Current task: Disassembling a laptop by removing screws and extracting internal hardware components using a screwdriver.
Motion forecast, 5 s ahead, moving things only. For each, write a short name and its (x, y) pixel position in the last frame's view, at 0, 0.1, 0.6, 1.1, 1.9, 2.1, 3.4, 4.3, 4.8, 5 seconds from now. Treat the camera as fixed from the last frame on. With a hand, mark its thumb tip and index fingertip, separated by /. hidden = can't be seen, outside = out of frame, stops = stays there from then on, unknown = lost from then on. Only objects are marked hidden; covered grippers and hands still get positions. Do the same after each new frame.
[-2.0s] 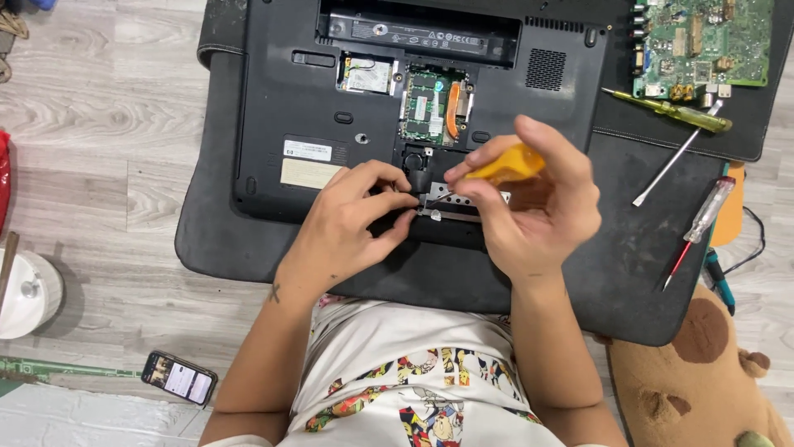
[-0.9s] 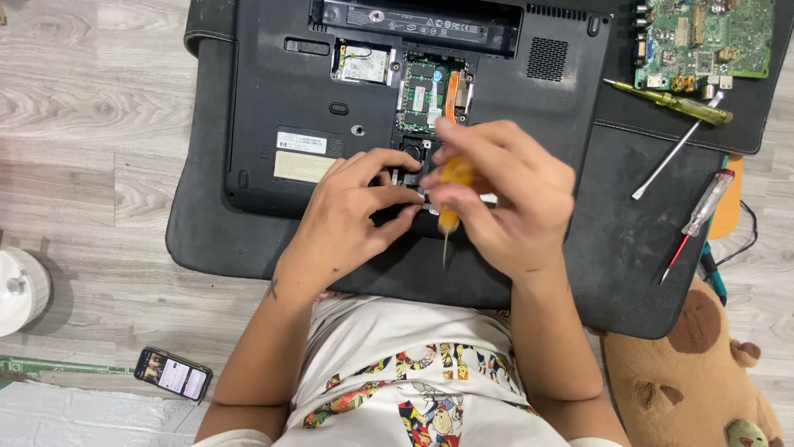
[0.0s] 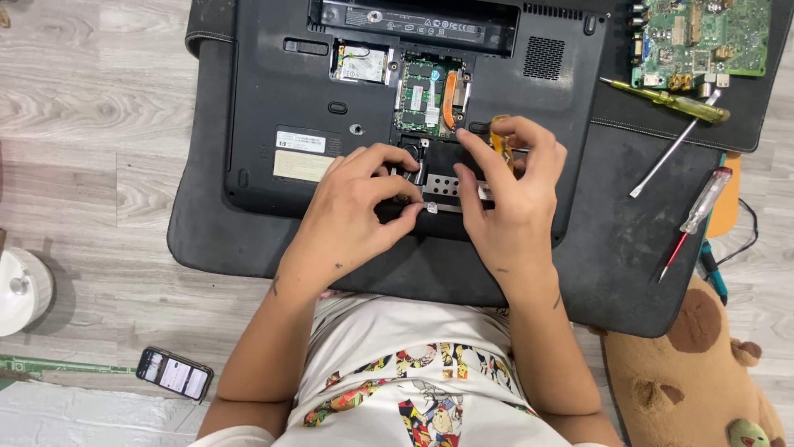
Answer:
yellow-orange handled screwdriver: (500, 147) (496, 145) (505, 168) (532, 171) (531, 173) (531, 170) (449, 167) (441, 187) (436, 188) (434, 201)
left hand: (412, 210)/(412, 208) (407, 212)/(409, 210) (406, 207)/(414, 202) (411, 206)/(415, 205) (413, 209)/(413, 200) (415, 206)/(415, 203) (425, 215)/(428, 199) (420, 214)/(425, 199) (420, 209)/(420, 191) (408, 209)/(420, 193)
right hand: (463, 170)/(460, 136) (463, 172)/(461, 136) (491, 168)/(503, 114) (518, 168)/(534, 118) (514, 169)/(531, 122) (513, 168)/(533, 120) (423, 173)/(450, 144) (418, 194)/(439, 169) (420, 201)/(430, 160) (412, 215)/(432, 181)

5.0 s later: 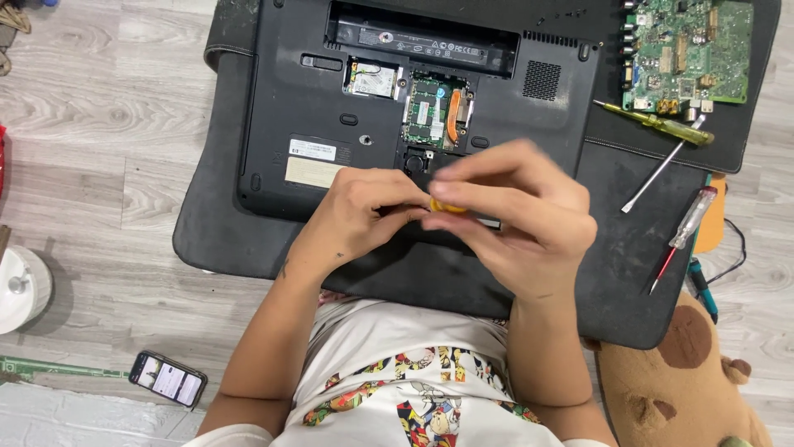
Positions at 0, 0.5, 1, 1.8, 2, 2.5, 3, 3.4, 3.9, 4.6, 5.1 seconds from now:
yellow-orange handled screwdriver: (444, 206) (442, 214) (438, 218) (431, 197) (443, 201) (445, 215) (448, 229) (434, 217) (430, 222) (413, 196) (430, 193)
left hand: (415, 218)/(428, 202) (422, 220)/(428, 204) (409, 223)/(428, 210) (431, 214)/(431, 222) (430, 213)/(429, 218) (434, 102)/(411, 129) outside outside outside (367, 118)/(377, 107) (403, 135)/(412, 134)
right hand: (422, 220)/(444, 186) (410, 222)/(438, 183) (429, 224)/(427, 194) (419, 197)/(403, 185) (443, 200)/(400, 173) (436, 253)/(405, 251) (430, 265)/(425, 252) (435, 221)/(416, 209) (413, 230)/(407, 222) (394, 209)/(392, 181) (414, 201)/(419, 178)

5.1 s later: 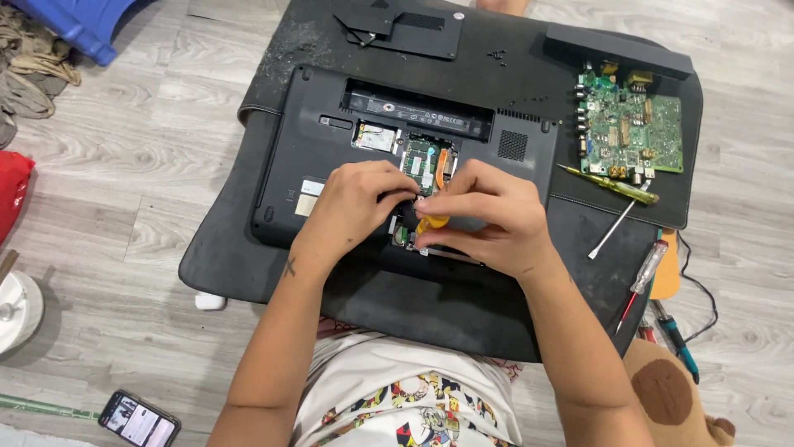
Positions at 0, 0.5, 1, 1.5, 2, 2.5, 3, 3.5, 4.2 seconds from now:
yellow-orange handled screwdriver: (432, 222) (508, 169) (517, 158) (523, 157) (523, 158) stops
left hand: (407, 191)/(415, 191) (413, 203)/(423, 202) (414, 207)/(428, 204) (416, 205)/(422, 193) (419, 204)/(415, 199) (421, 194)/(419, 191) (423, 198)/(421, 196) (423, 207)/(426, 203) (423, 210)/(423, 206)
right hand: (418, 231)/(424, 208) (509, 160)/(536, 119) (519, 141)/(541, 105) (522, 138)/(549, 103) (523, 136)/(546, 106) (520, 139)/(542, 108) stops

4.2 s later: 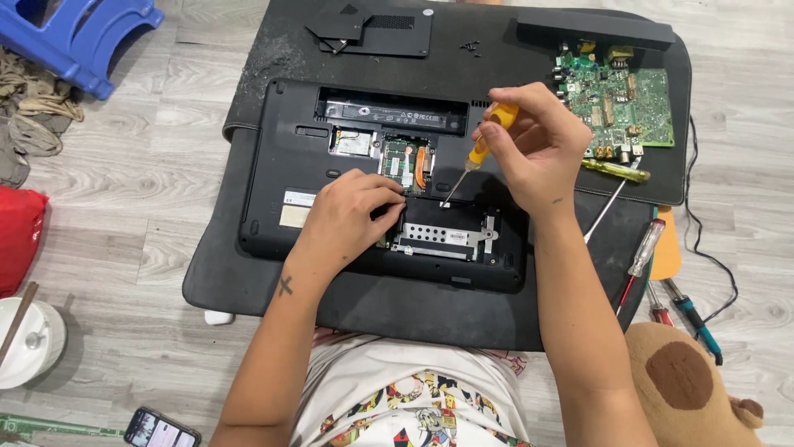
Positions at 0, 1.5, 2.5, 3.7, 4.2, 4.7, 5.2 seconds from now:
yellow-orange handled screwdriver: (481, 149) (476, 152) (433, 153) (397, 160) (390, 172) (396, 174) (384, 166)
left hand: (396, 206)/(395, 202) (397, 201)/(404, 198) (398, 193)/(408, 179) (394, 197)/(404, 187) (392, 199)/(402, 192) (395, 201)/(406, 196) (395, 199)/(402, 187)
right hand: (480, 124)/(492, 96) (477, 126)/(484, 97) (425, 155)/(437, 116) (401, 154)/(390, 129) (401, 165)/(379, 150) (386, 177)/(372, 151) (388, 159)/(346, 128)

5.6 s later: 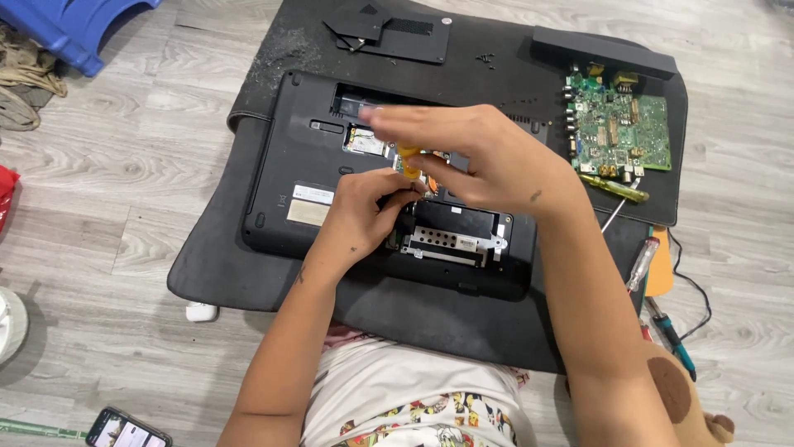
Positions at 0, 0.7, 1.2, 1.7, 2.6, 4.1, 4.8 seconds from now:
yellow-orange handled screwdriver: (409, 164) (419, 155) (416, 156) (419, 152) (422, 161) (439, 161) (435, 161)
right hand: (423, 168)/(372, 128) (404, 169)/(387, 136) (403, 179)/(394, 137) (392, 165)/(399, 124) (416, 169)/(407, 122) (415, 162)/(416, 147) (417, 167)/(419, 137)

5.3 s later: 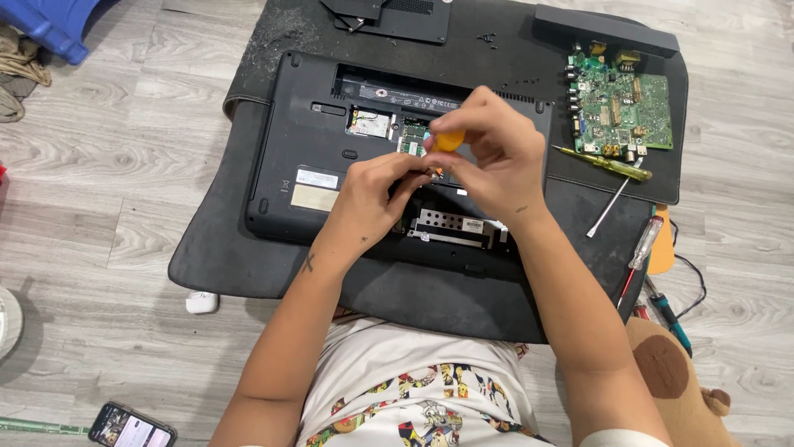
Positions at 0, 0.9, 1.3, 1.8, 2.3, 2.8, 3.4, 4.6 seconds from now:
yellow-orange handled screwdriver: (445, 143) (437, 142) (441, 144) (437, 147) (430, 152) (429, 151) (431, 148) (477, 107)
left hand: (421, 176)/(435, 169) (416, 178)/(433, 174) (420, 177)/(434, 178) (423, 177)/(430, 176) (423, 181)/(424, 187) (414, 173)/(399, 205) (406, 188)/(402, 130) (355, 140)/(346, 80)
right hand: (425, 152)/(434, 123) (428, 156)/(438, 110) (420, 155)/(420, 112) (421, 158)/(424, 124) (423, 164)/(410, 126) (408, 173)/(410, 160) (420, 172)/(413, 162) (467, 174)/(462, 150)

